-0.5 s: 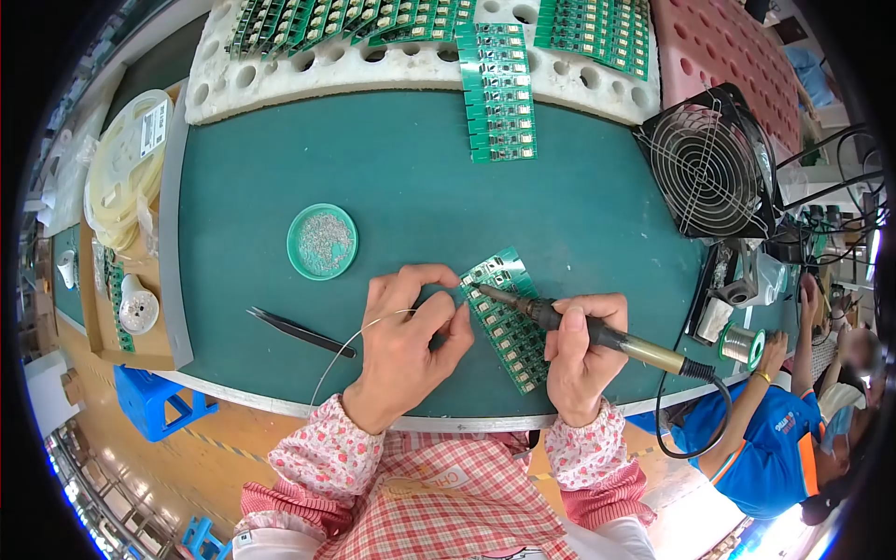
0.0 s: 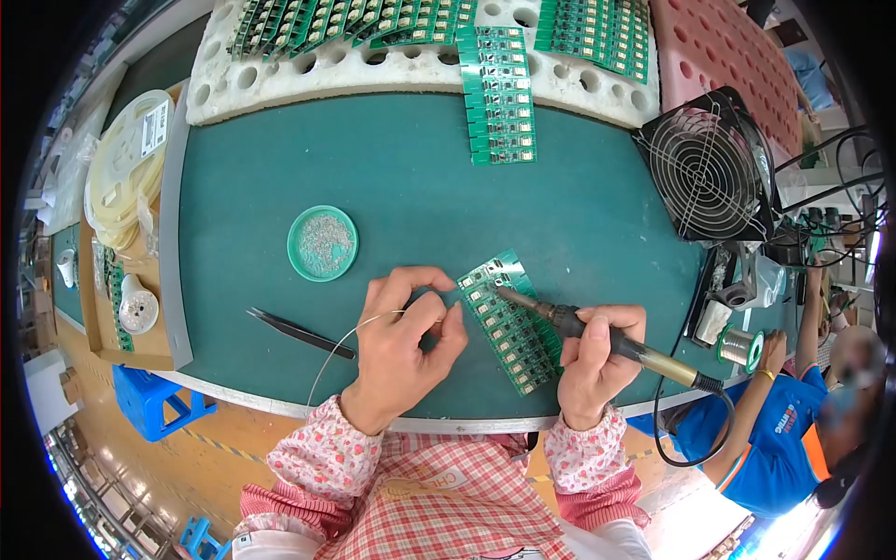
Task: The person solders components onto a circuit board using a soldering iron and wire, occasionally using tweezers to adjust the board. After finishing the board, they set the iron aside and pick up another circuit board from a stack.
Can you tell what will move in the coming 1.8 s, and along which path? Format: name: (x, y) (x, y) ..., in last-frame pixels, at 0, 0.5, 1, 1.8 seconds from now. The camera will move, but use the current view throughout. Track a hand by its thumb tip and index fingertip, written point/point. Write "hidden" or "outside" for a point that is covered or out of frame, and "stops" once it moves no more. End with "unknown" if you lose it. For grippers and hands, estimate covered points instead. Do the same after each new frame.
soldering iron: (609, 337) (636, 370) (732, 382) (685, 415)
thin strand of solder wire: (364, 322) (362, 316) (371, 316) (365, 342)
left hand: (450, 312)/(431, 331) (446, 299)/(436, 309) (444, 300)/(442, 292) (437, 322)/(437, 328)
right hand: (590, 315)/(592, 313) (647, 365)/(637, 350) (733, 364)/(745, 354) (685, 390)/(697, 381)

